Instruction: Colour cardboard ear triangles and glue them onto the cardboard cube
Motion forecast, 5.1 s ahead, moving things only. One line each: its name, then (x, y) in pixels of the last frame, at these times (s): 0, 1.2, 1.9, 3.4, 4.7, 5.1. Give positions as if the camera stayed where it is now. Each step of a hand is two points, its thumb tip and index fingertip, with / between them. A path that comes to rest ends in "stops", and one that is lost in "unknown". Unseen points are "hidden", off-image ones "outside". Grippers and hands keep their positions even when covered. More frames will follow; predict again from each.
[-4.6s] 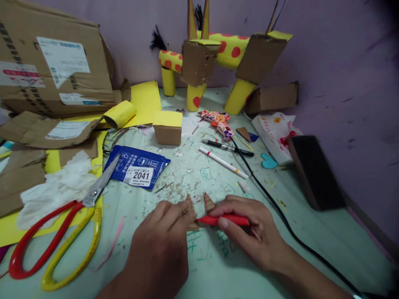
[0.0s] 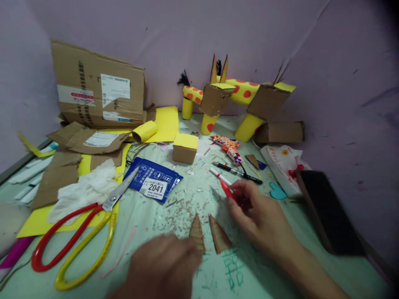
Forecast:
thick red marker: (228, 192) (220, 246) (217, 254) (215, 260) (221, 275) (217, 276)
left hand: (192, 277)/(202, 264) (198, 224)/(200, 212) (195, 225)/(200, 211) (194, 222)/(199, 211) (196, 223)/(200, 210) (197, 224)/(200, 211)
right hand: (231, 201)/(228, 192) (211, 248)/(205, 237) (209, 250)/(200, 245) (210, 257)/(198, 250) (214, 273)/(201, 265) (208, 269)/(200, 263)

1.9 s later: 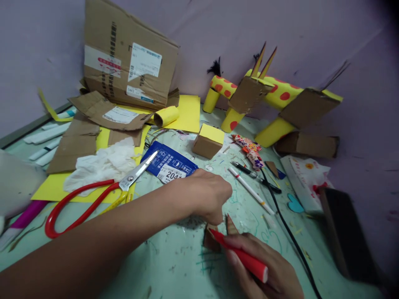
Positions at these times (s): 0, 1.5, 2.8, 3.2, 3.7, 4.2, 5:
thick red marker: (240, 256) (236, 261) (242, 278) (239, 279) (234, 261) (237, 273) (240, 264)
right hand: (228, 250)/(222, 243) (228, 256)/(219, 248) (231, 273)/(221, 264) (228, 269)/(220, 262) (226, 256)/(218, 249) (229, 266)/(221, 261) (230, 257)/(223, 253)

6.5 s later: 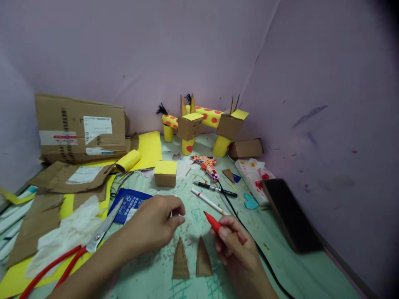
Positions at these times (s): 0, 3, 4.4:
thick red marker: (217, 227) outside (197, 259)
small white marker cap: (181, 218) (167, 241) (164, 252)
left hand: (180, 216)/(179, 221) (136, 230)/(171, 226) (165, 249)/(170, 246)
right hand: (221, 224)/(220, 224) outside/(151, 298) (186, 253)/(184, 261)

